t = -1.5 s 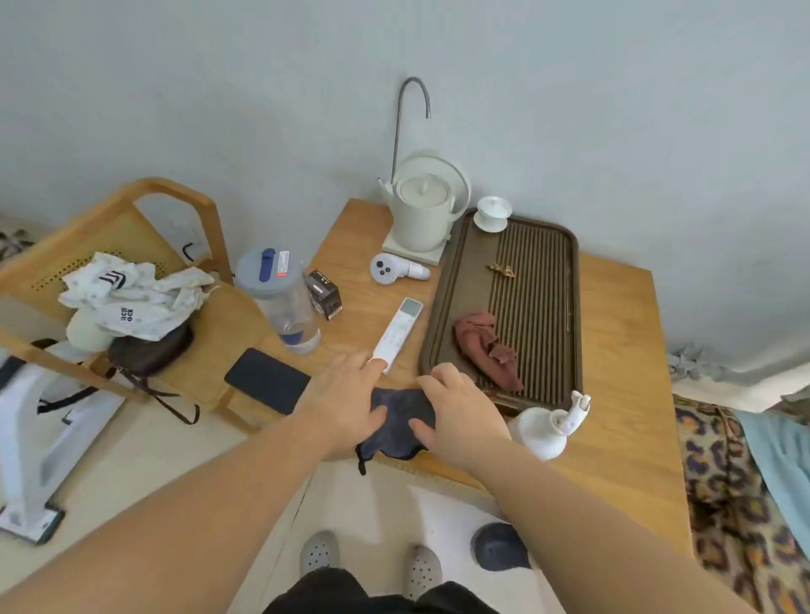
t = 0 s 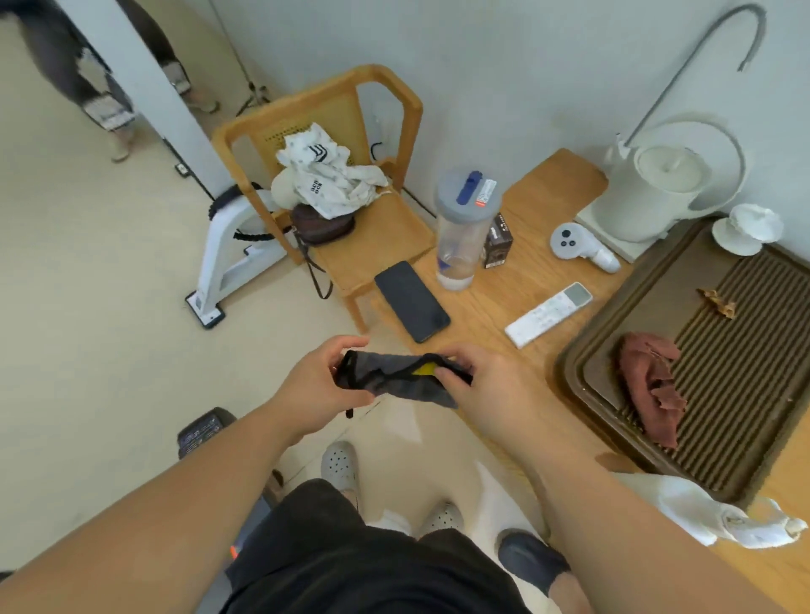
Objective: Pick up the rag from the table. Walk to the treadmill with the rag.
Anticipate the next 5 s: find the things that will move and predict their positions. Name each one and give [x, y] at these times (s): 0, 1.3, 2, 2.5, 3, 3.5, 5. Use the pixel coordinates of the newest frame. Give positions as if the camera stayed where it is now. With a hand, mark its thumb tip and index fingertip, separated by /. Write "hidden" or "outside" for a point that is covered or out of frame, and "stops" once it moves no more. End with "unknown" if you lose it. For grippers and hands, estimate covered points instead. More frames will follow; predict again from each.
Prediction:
dark gray rag with yellow lining: [402, 377] outside outside outside outside outside hidden
left hand: [375, 396]/[372, 347] outside outside outside outside outside unknown
right hand: [439, 370]/[433, 362] outside outside outside outside outside unknown

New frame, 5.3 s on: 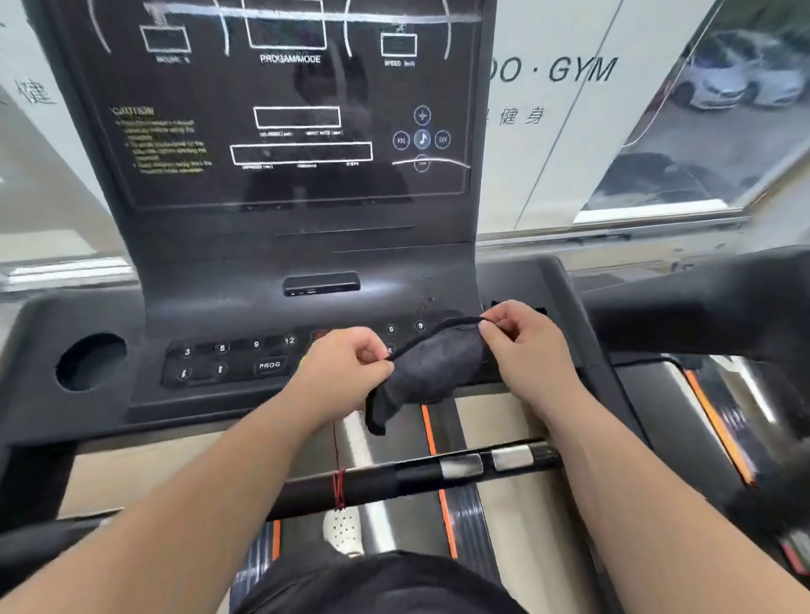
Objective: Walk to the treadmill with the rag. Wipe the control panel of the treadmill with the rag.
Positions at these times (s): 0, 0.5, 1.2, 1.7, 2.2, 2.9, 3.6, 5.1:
dark gray rag with yellow lining: [433, 363] [450, 331] [448, 340] [436, 330] [452, 322] [462, 317] [449, 323] [424, 354]
left hand: [388, 368]/[384, 370] [413, 308]/[407, 304] [371, 322]/[361, 315] [324, 349]/[308, 336] [325, 346]/[302, 333] [325, 350]/[301, 337] [325, 350]/[300, 338] [319, 344]/[298, 337]
right hand: [483, 325]/[482, 332] [516, 279]/[517, 292] [413, 347]/[453, 307] [380, 330]/[388, 284] [397, 318]/[434, 264] [402, 309]/[435, 264] [397, 311]/[421, 270] [366, 408]/[364, 348]

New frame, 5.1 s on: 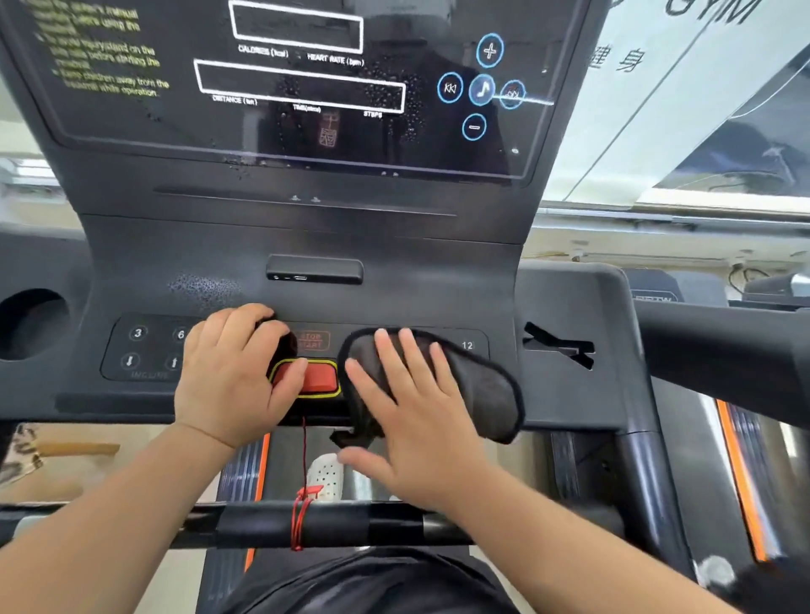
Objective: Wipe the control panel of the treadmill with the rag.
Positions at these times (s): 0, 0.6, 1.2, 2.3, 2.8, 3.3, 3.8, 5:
dark gray rag with yellow lining: [428, 386] [444, 389] [509, 373] [454, 399] [390, 396] [363, 394] [374, 386] [286, 380]
left hand: [298, 353]/[277, 334] [293, 354]/[276, 334] [292, 355]/[275, 337] [230, 365]/[224, 338] [224, 346]/[223, 321] [221, 344]/[218, 322] [175, 326]/[169, 307] [84, 321]/[110, 305]
right hand: [344, 447]/[355, 363] [350, 424]/[377, 345] [419, 365]/[462, 303] [403, 383]/[447, 335] [338, 409]/[359, 348] [289, 395]/[336, 329] [269, 359]/[345, 299] [183, 357]/[291, 294]

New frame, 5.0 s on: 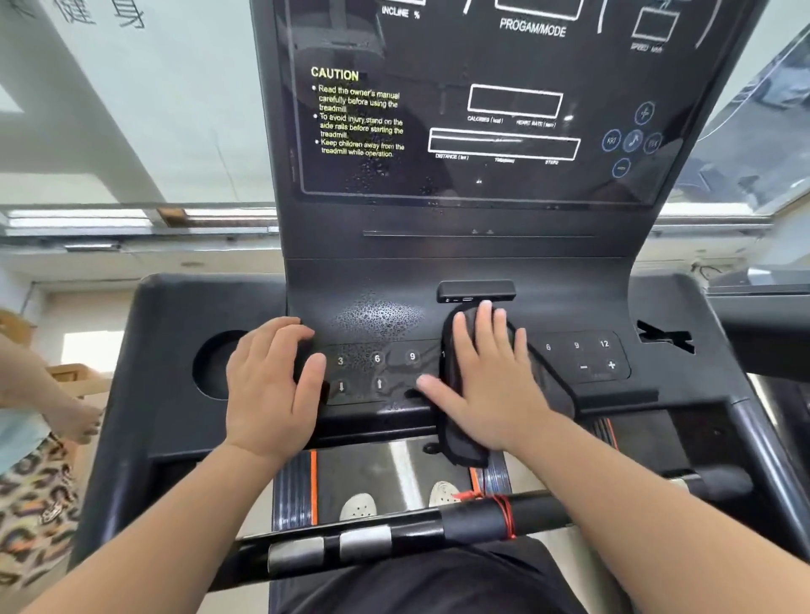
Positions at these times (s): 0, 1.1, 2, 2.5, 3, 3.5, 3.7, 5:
dark gray rag with yellow lining: [496, 386] [465, 377] [430, 383] [436, 367] [439, 382] [401, 392] [414, 364] [359, 367]
left hand: [313, 354]/[309, 340] [307, 351]/[308, 340] [277, 347]/[266, 315] [276, 347]/[266, 315] [277, 350]/[267, 313] [266, 342]/[266, 312] [260, 337]/[266, 312] [252, 332]/[257, 310]
right hand: [424, 374]/[457, 315] [390, 375]/[397, 314] [317, 404]/[337, 330] [338, 349]/[390, 293] [357, 375]/[393, 319] [328, 447]/[331, 365] [335, 342]/[372, 284] [286, 334]/[347, 277]

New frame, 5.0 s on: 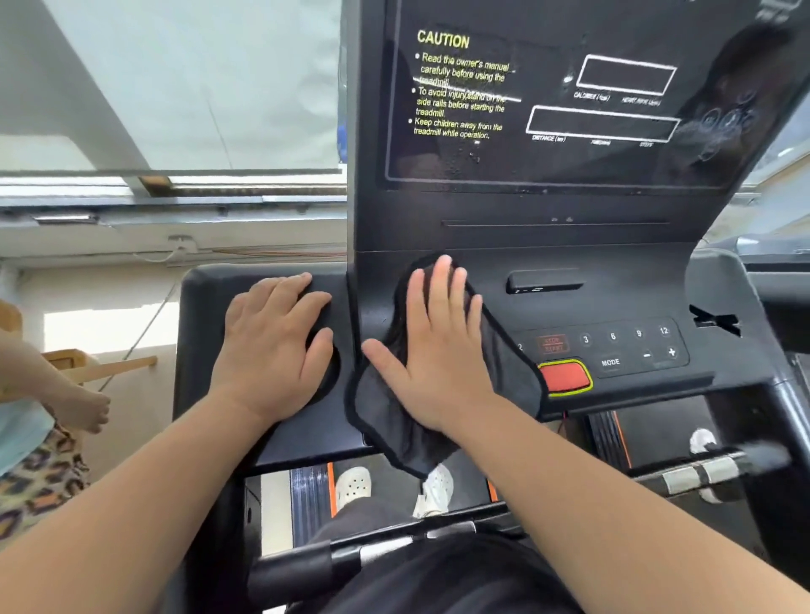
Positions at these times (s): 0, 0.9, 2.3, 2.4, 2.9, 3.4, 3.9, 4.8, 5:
dark gray rag with yellow lining: [443, 367] [468, 340] [453, 320] [440, 319] [468, 337] [395, 264] [510, 176] [505, 60] outside
left hand: [324, 332]/[318, 306] [324, 329]/[320, 300] [317, 322]/[319, 294] [314, 320]/[318, 298] [325, 292]/[330, 272] [290, 231]/[306, 197] [351, 165]/[368, 108] [338, 131]/[363, 73] [333, 132]/[360, 74]
right hand: [367, 336]/[419, 270] [429, 369]/[466, 299] [399, 313]/[451, 247] [384, 318]/[431, 248] [415, 353]/[447, 279] [347, 278]/[363, 186] [458, 169]/[555, 122] [436, 125]/outside [427, 29]/outside

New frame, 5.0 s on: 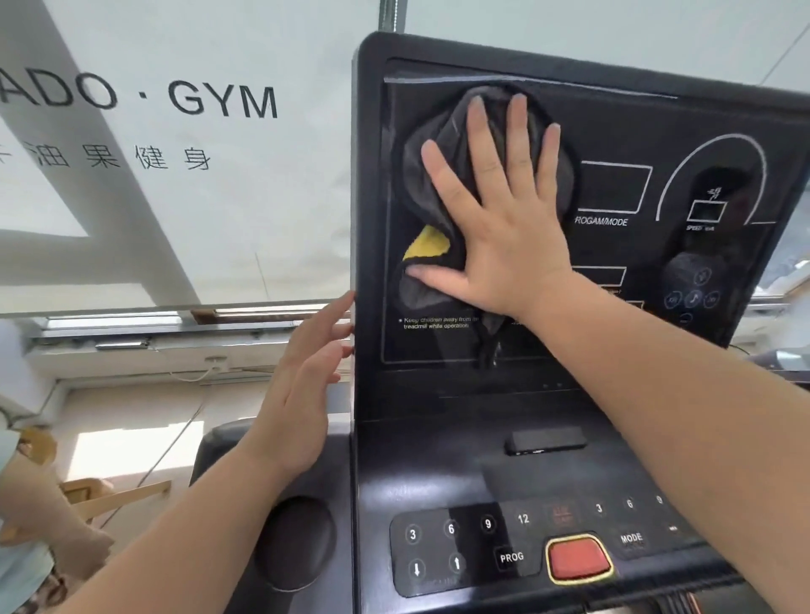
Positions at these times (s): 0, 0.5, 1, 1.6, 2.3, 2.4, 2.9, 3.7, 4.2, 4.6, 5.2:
dark gray rag with yellow lining: [483, 209] [462, 307] [456, 221] [543, 146] [578, 122] [529, 105] [554, 212] [604, 173] [517, 153] [435, 132] [438, 208]
left hand: [328, 348]/[356, 292] [362, 300]/[356, 243] [340, 252]/[334, 205] [332, 229]/[361, 208] [338, 227]/[367, 204] [337, 227]/[363, 204] [333, 228]/[367, 201] [345, 233]/[366, 204] [333, 239]/[362, 211] [332, 239]/[358, 214] [332, 248]/[353, 215]
right hand: [410, 257]/[438, 141] [431, 356]/[409, 274] [383, 278]/[408, 159] [443, 175]/[514, 68] [547, 74]/[572, 15] [483, 78]/[502, 5] [499, 212]/[516, 142] [567, 152]/[610, 88] [476, 152]/[492, 75] [378, 140]/[387, 53] [393, 220]/[396, 148]

